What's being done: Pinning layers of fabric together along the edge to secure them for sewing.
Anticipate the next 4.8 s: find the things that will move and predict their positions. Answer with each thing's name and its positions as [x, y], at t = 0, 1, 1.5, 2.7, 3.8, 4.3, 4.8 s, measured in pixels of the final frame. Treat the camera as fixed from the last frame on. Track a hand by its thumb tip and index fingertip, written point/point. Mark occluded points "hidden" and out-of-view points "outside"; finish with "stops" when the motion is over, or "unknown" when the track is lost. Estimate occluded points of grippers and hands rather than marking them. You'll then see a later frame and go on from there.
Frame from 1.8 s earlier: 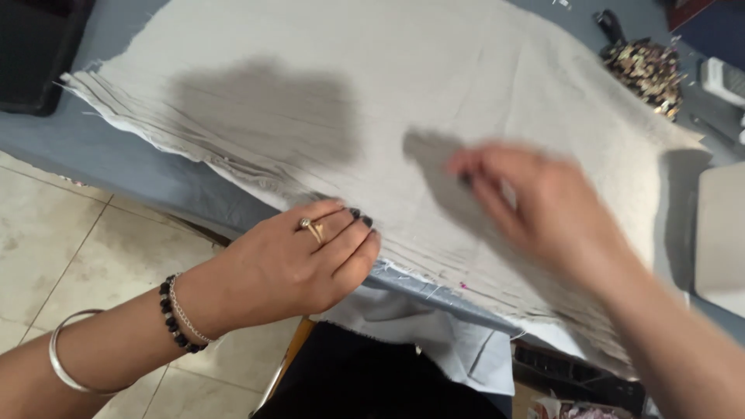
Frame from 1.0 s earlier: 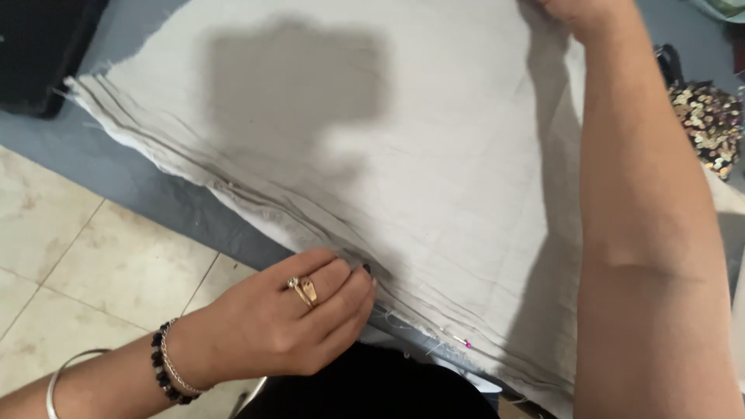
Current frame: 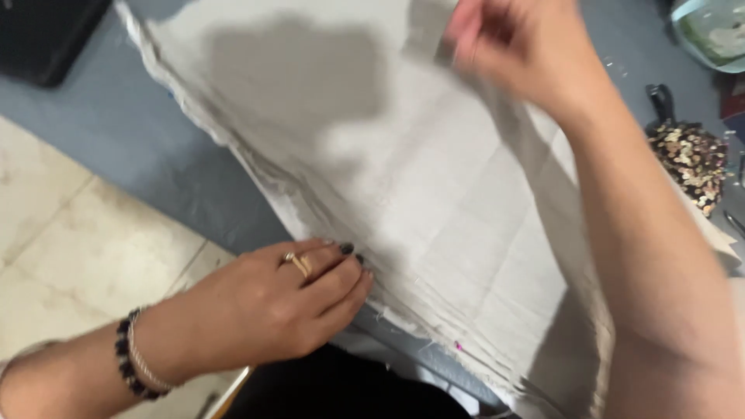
light grey layered fabric: [436, 145] [448, 157] [437, 153] [440, 159] [430, 156] [436, 159] [442, 156]
left hand: [347, 285]/[362, 277] [325, 238]/[329, 263] [305, 222]/[306, 257] [307, 226]/[313, 246] [296, 215]/[301, 242] [267, 197]/[272, 218] [260, 250]/[294, 231]

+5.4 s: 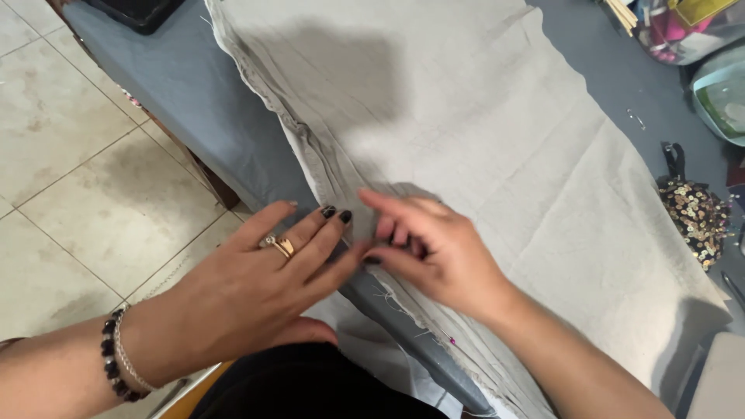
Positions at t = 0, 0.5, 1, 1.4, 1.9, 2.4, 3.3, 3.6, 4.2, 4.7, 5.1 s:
light grey layered fabric: [468, 165] [467, 174] [459, 176] [468, 172] [476, 167] [481, 169] [483, 167] [479, 184] [489, 186] [491, 188] [495, 191]
dark purple-headed sewing pin: hidden hidden hidden [372, 254] [371, 254] [371, 251] [366, 240] [366, 245] [368, 256] stops
left hand: [342, 337]/[359, 240] [314, 343]/[385, 273] [307, 340]/[380, 274] [314, 324]/[381, 273] [328, 220]/[313, 241] [349, 207]/[320, 237] [353, 235]/[339, 240] [301, 201]/[316, 210] [249, 85]/[248, 94] [290, 118]/[277, 123] [296, 84]/[294, 82]
right hand: [369, 259]/[361, 195] [397, 348]/[370, 300] outside/[618, 418] [383, 271]/[378, 251] [382, 267]/[380, 266] [378, 261]/[377, 260] [380, 253]/[377, 253] [372, 246]/[378, 233] [300, 167]/[302, 136] [330, 135]/[316, 116] [325, 136]/[323, 119]

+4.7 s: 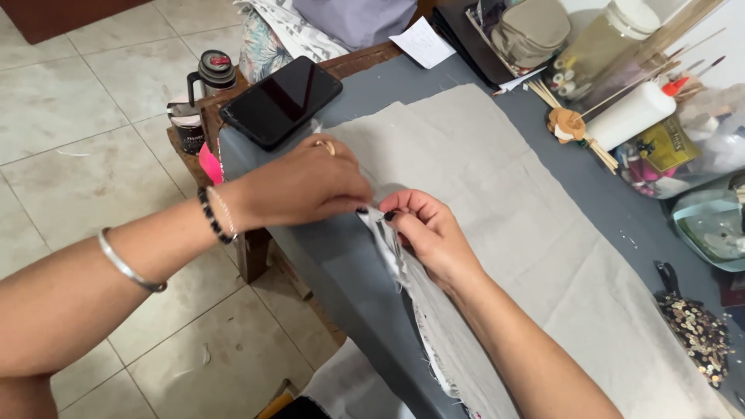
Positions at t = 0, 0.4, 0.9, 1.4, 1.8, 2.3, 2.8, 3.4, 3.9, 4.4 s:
light grey layered fabric: [514, 270] [518, 273] [518, 265] [522, 263] [509, 271] [506, 262] [503, 255] stops
left hand: [364, 205]/[352, 207] [373, 183]/[370, 181] [349, 186]/[339, 186] [331, 172]/[333, 184] [372, 246]/[357, 243] [372, 224]/[364, 238] [356, 220]/[367, 227] [332, 205]/[336, 228] [319, 201]/[353, 210] [323, 170]/[317, 202]
right hand: [390, 220]/[379, 205] [384, 220]/[382, 208] [374, 217]/[377, 196] [444, 320]/[452, 329] [493, 403]/[530, 390] [408, 255]/[412, 255] [389, 263]/[394, 255] [372, 248]/[361, 243] [373, 245]/[367, 242] [381, 237]/[359, 232]

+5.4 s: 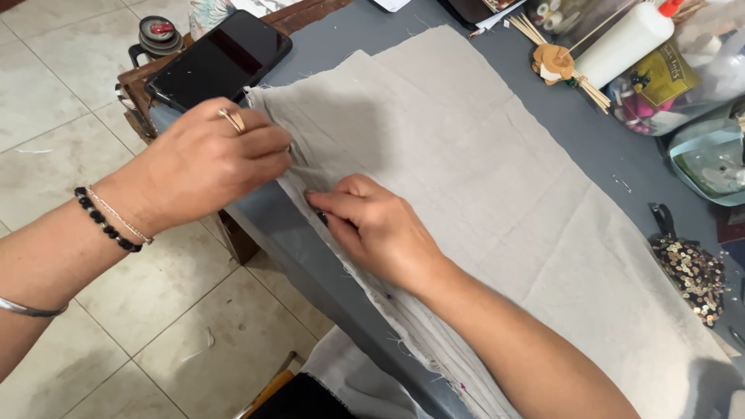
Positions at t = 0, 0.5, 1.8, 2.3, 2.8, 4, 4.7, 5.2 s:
left hand: [269, 139]/[252, 169] [249, 126]/[247, 134] [259, 98]/[233, 103] [222, 72]/[208, 78] [232, 126]/[226, 140] [257, 139]/[285, 134] [248, 136]/[267, 130] [280, 92]/[304, 91]
right hand: [329, 212]/[311, 196] [326, 216]/[307, 197] [313, 213]/[294, 188] [314, 212]/[296, 178] [313, 216]/[291, 184] [329, 204]/[311, 172] [320, 202]/[308, 171] [328, 206]/[308, 178]

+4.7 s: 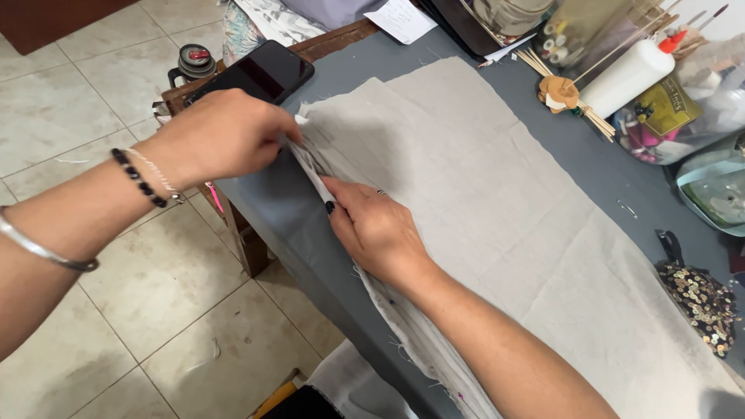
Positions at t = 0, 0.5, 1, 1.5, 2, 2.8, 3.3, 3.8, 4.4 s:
left hand: [274, 147]/[290, 143] [305, 110]/[326, 110] [278, 201]/[292, 195] [312, 195]/[307, 188] [322, 208]/[302, 205] [316, 207]/[310, 195] [296, 151]/[281, 159] [244, 143]/[255, 167] [268, 163]/[272, 168]
right hand: [334, 208]/[326, 180] [341, 213]/[325, 187] [356, 207]/[340, 194] [352, 211]/[336, 199] [351, 224]/[342, 201] [338, 216]/[337, 209] [344, 203]/[331, 197] [329, 206]/[307, 186] [311, 211]/[297, 179]

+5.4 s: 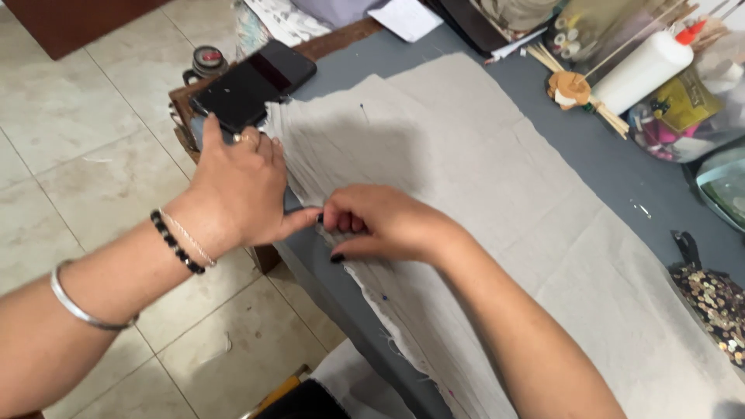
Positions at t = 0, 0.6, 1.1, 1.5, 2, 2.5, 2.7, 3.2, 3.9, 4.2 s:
light grey layered fabric: [495, 239] [481, 239] [474, 235] [469, 233] [470, 239] [481, 244] [478, 243] [480, 246] [476, 237] [475, 238]
left hand: [318, 219]/[261, 182] [320, 223]/[262, 154] [315, 221]/[283, 161] [315, 218]/[281, 161] [317, 226]/[284, 165] [323, 228]/[288, 158] [322, 228]/[285, 158] [322, 230]/[288, 156] [270, 163]/[274, 166] [275, 163]/[267, 170]
right hand: [337, 253]/[335, 233] [301, 155]/[267, 141] [256, 139]/[266, 134] [254, 130]/[261, 129] [293, 148]/[276, 135] [363, 331]/[337, 314] [354, 304]/[335, 292] [346, 219]/[339, 218] [296, 194]/[307, 188] [298, 192]/[307, 189]

